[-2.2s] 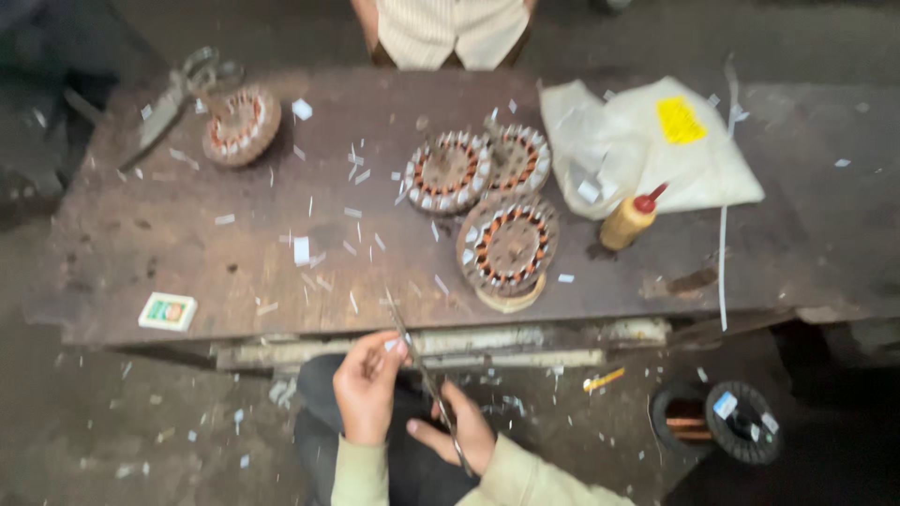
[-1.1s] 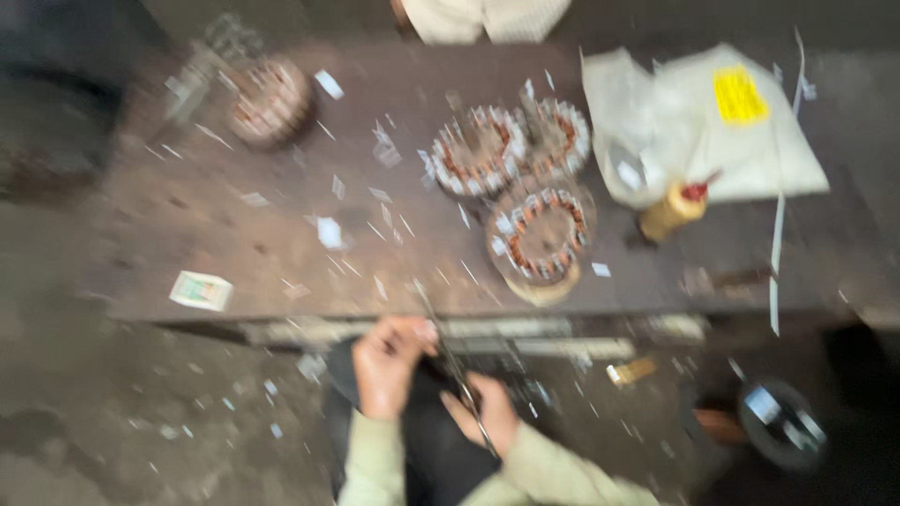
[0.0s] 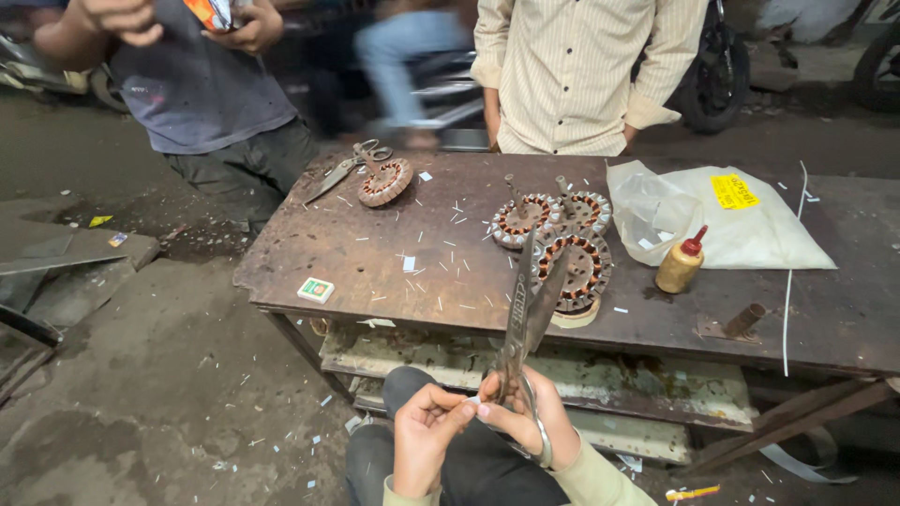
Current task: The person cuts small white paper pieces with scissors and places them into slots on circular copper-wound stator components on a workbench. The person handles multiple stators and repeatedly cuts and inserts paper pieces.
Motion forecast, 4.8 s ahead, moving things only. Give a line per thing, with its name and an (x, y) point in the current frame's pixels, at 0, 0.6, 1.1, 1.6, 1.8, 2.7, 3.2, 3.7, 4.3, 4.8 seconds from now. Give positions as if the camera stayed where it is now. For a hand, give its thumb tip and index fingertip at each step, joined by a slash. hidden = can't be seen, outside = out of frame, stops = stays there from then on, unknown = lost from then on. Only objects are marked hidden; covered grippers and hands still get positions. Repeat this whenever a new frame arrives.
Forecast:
large steel scissors: (517, 344) (526, 346) (481, 407) (448, 418) (451, 423) (474, 433) (471, 419) (460, 427) (471, 409) (473, 406)
small white paper piece: (474, 403) (486, 410) (421, 375) (404, 350) (399, 345) (430, 356) (387, 328) (411, 327) (431, 338) (407, 334)
left hand: (469, 407)/(463, 405) (482, 422)/(477, 417) (429, 382)/(418, 364) (406, 361)/(401, 340) (404, 355)/(403, 332) (427, 359)/(432, 344) (400, 337)/(394, 316) (410, 335)/(398, 318) (428, 339)/(418, 323) (416, 340)/(414, 319)
right hand: (481, 411)/(487, 393) (494, 414)/(503, 402) (478, 443)/(479, 442) (472, 475)/(477, 476) (472, 499)/(485, 489) (473, 488)/(498, 490) (464, 487)/(480, 476) (474, 496)/(469, 471) (477, 483)/(497, 471) (485, 468)/(473, 435)

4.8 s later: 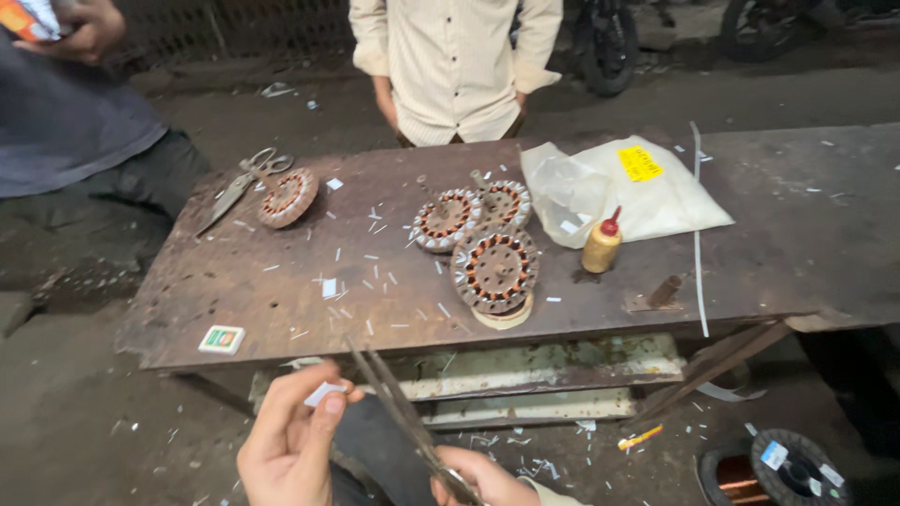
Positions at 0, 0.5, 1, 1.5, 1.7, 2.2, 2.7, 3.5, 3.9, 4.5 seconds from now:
large steel scissors: (419, 440) (395, 446) (417, 440) (407, 291) (399, 282) (398, 290) stops
small white paper piece: (323, 395) (318, 380) (357, 376) (344, 373) (365, 368) (388, 367) (400, 377) (479, 343) (494, 257) (521, 277)
copper-wound stator: (495, 270) (495, 270) (495, 270) (495, 270) (495, 270) (495, 270) (495, 270) (495, 270) (491, 290) (512, 279)
left hand: (336, 399)/(329, 375) (322, 384)/(302, 370) (353, 382)/(335, 361) (344, 391)/(333, 383) (361, 386)/(353, 375) (384, 379)/(380, 366) (396, 385)/(397, 376) (440, 356)/(436, 357) (491, 279)/(480, 252) (508, 296)/(502, 270)
right hand: (444, 503)/(426, 468) (430, 497)/(425, 487) outside/(458, 496) (402, 313)/(416, 329) (404, 318)/(413, 312) (400, 371)/(394, 364) (406, 375)/(401, 369) (485, 351)/(491, 346) (499, 258)/(501, 249) (523, 281)/(530, 264)

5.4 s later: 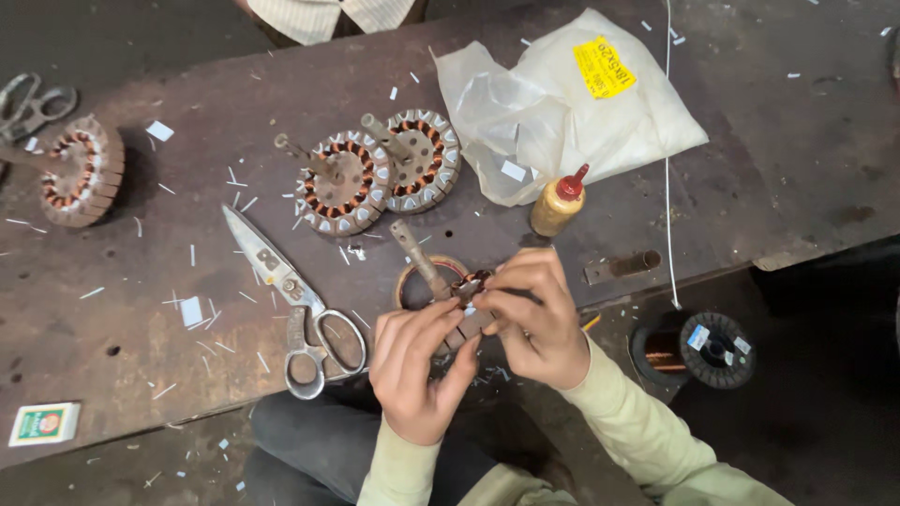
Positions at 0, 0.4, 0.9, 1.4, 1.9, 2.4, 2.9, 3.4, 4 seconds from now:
small white paper piece: (470, 309) (472, 317) (468, 293) (396, 214) hidden hidden hidden hidden hidden
copper-wound stator: (465, 312) (465, 311) (467, 301) (420, 264) (400, 269) stops
yellow bottle with red nozzle: (558, 205) (558, 205) (558, 205) (558, 205) (558, 205) (558, 205) (578, 198) (619, 182) (632, 196)
left hand: (475, 336)/(452, 311) (485, 342)/(454, 317) (472, 319)/(449, 299) (394, 231)/(382, 218) (463, 227)/(458, 204) (526, 155)/(529, 140) (543, 142)/(535, 141) (532, 138)/(534, 130) (332, 217)/(348, 218)
right hand: (489, 317)/(482, 298) (486, 323)/(488, 307) (486, 292)/(481, 269) (412, 221)/(407, 200) (487, 281)/(488, 255) (502, 301)/(506, 284) (562, 232)/(627, 179) (595, 189)/(645, 175) (631, 199)/(698, 191)

